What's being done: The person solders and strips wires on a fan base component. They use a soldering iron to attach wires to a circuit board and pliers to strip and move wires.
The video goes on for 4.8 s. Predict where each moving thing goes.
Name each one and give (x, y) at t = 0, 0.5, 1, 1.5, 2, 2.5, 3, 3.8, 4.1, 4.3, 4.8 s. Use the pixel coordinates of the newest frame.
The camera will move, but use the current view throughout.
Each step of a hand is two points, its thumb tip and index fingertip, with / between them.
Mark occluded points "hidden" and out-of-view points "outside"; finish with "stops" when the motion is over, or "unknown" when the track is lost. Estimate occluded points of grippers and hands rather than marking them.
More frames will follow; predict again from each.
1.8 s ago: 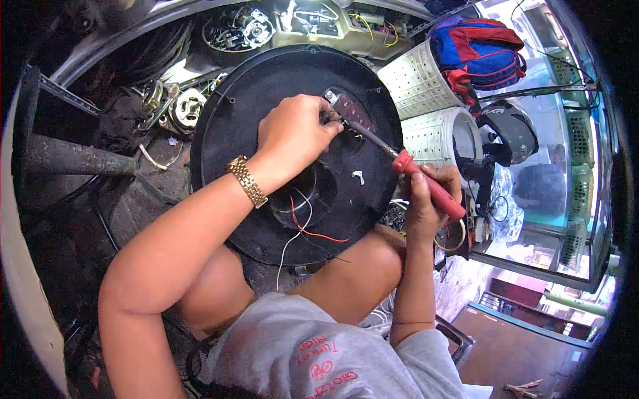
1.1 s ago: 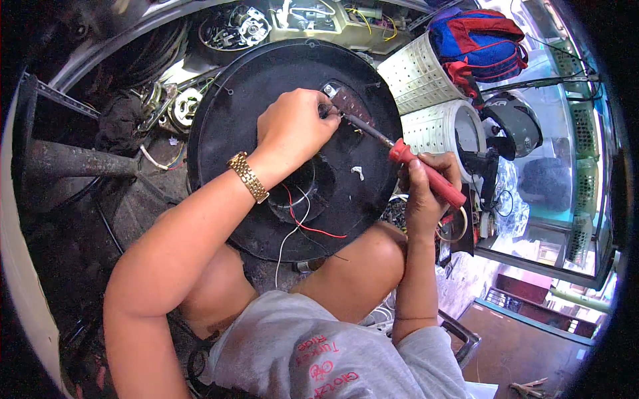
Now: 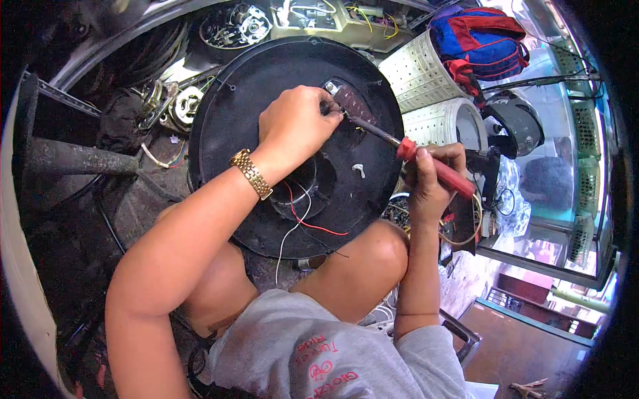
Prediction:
red-handled soldering iron: (407, 150) (408, 145) (407, 143) (404, 142) (404, 140) (406, 144) (402, 144) (395, 148) stops
right hand: (420, 150)/(433, 159) (421, 144)/(435, 156) (420, 142)/(434, 152) (417, 138)/(430, 152) (413, 138)/(426, 148) (414, 144)/(427, 153) (410, 146)/(426, 155) (399, 154)/(418, 161) stops

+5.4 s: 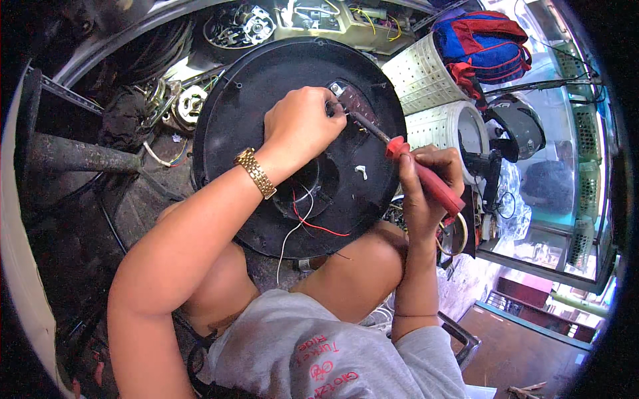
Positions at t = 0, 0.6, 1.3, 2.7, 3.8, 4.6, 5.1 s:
red-handled soldering iron: (397, 149) (397, 150) (399, 152) (430, 160) hidden (450, 175) (359, 179)
large black fan base with switch: (299, 149) (299, 149) (299, 149) (299, 149) (299, 149) (281, 157) (283, 150)
left hand: (340, 114)/(329, 110) (340, 114)/(328, 110) (338, 112)/(328, 108) (331, 120)/(318, 106) (336, 116)/(326, 106) (224, 156)/(224, 121) (249, 200)/(255, 168)
right hand: (402, 154)/(420, 162) (401, 154)/(420, 162) (404, 157)/(421, 164) (439, 164)/(451, 170) unknown

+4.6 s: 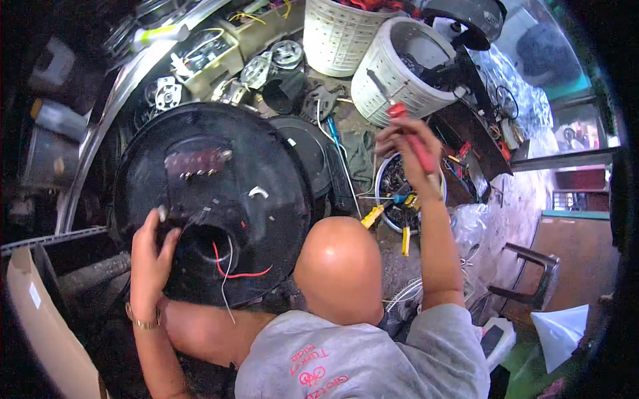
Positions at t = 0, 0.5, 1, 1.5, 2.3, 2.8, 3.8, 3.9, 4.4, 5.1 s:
red-handled soldering iron: (399, 114) (329, 167) (319, 150) (355, 72) (385, 71) (391, 71) (332, 69) (270, 86) (208, 127) (214, 115)
large black fan base with switch: (212, 206) (196, 206) stops
grey-green handled pliers: hidden hidden hidden hidden hidden (303, 166) (259, 127) (234, 151) (175, 202) (216, 183)
flat black round cover: (303, 155) (303, 155) (302, 136) (316, 93) (344, 85) stops
left hand: (171, 231)/(156, 208) (181, 263)/(163, 244) (202, 333)/(197, 336) (148, 209)/(143, 189) (312, 140)/(309, 135) (301, 155)/(298, 151) (272, 188)/(278, 173) (231, 211)/(230, 193) (215, 225)/(209, 213) (235, 180)/(227, 171)
right hand: (395, 135)/(393, 121) (334, 195)/(336, 181) (319, 166)/(317, 162) (351, 89)/(348, 82) (370, 93)/(374, 88) (368, 93)/(380, 86) (306, 108)/(332, 93) (250, 148)/(278, 122) (207, 172)/(220, 143) (231, 138)/(250, 99)

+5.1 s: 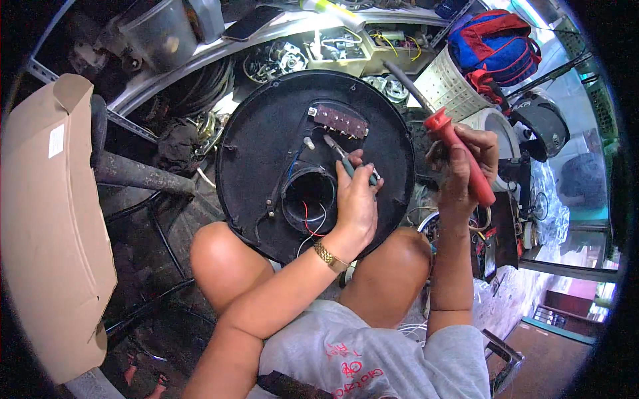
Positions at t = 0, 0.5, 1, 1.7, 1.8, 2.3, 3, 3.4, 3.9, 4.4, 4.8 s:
red-handled soldering iron: (439, 124) (425, 134) (422, 136) (395, 143) (393, 143) (402, 143) (401, 142) (401, 146) (389, 139) stops
left hand: (368, 166)/(360, 156) (371, 167)/(364, 158) (369, 159)/(364, 154) (364, 153)/(358, 152) (365, 155)/(358, 152) (369, 159)/(358, 150) (368, 156)/(356, 149) (369, 155)/(360, 149) stops
right hand: (457, 147)/(459, 131) (439, 151)/(445, 141) (432, 153)/(438, 143) (410, 147)/(419, 148) (407, 145)/(417, 147) (417, 145)/(427, 146) (414, 146)/(424, 147) (415, 151)/(427, 150) (404, 139)/(415, 143) (401, 145)/(415, 140) (406, 147)/(417, 139)

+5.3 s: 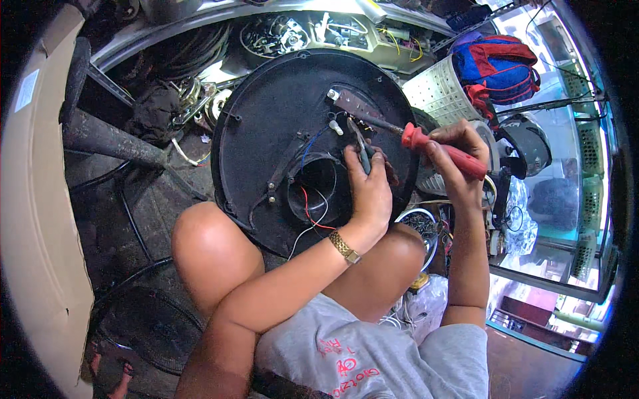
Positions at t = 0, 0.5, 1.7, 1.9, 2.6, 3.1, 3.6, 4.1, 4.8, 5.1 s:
red-handled soldering iron: (413, 138) (407, 139) (413, 147) (407, 147) (482, 144) (454, 148) (439, 146) (449, 153) (455, 125) (426, 98)
grey-green handled pliers: (361, 146) (360, 144) (361, 144) (360, 144) (378, 166) (426, 142) (400, 171) (376, 183) stops
white wire: (316, 223) (316, 223) (316, 223) (316, 223) (316, 223) (316, 223) (316, 223) (332, 189) (358, 132) (357, 127)
left hand: (378, 151)/(372, 146) (380, 148)/(373, 143) (377, 148)/(371, 146) (377, 148)/(372, 146) (397, 181)/(385, 152) (427, 146)/(413, 125) (293, 139)/(300, 126) (314, 244)/(329, 231) (354, 146)/(356, 148) (354, 136)/(356, 138)
right hand: (426, 144)/(435, 143) (420, 147)/(429, 145) (428, 152)/(433, 158) (423, 153)/(429, 158) (504, 167)/(490, 148) (437, 166)/(449, 162) (420, 168)/(430, 165) (420, 174)/(437, 171) (426, 151)/(447, 143) (394, 138)/(421, 124)

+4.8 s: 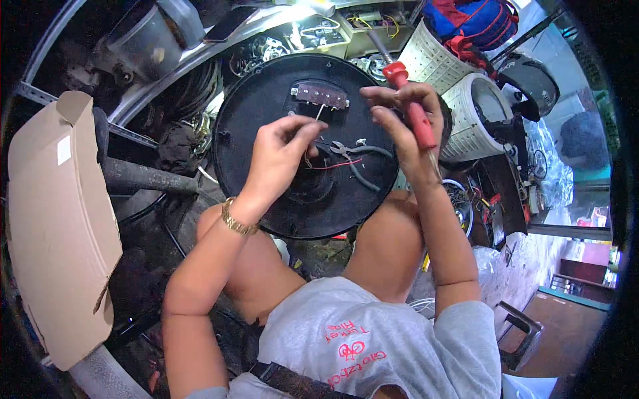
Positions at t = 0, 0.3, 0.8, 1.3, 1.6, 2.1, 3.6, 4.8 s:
red-handled soldering iron: (396, 75) (359, 64) (343, 68) (366, 69) (361, 69) (361, 61) (358, 69) (374, 50)
white wire: (318, 116) (318, 111) (318, 120) (304, 98) (322, 96) (328, 108) (326, 104) (333, 115)
left hand: (317, 128)/(323, 129) (316, 120)/(322, 121) (311, 127)/(310, 124) (308, 96)/(310, 100) (321, 93)/(320, 97) (315, 78)/(312, 75) (289, 95)/(286, 99) (291, 94)/(287, 88)
right hand: (377, 109)/(398, 95) (345, 109)/(364, 88) (332, 108)/(346, 95) (329, 113)/(360, 89) (331, 106)/(358, 84) (329, 102)/(355, 74) (336, 104)/(358, 83) (343, 89)/(364, 70)

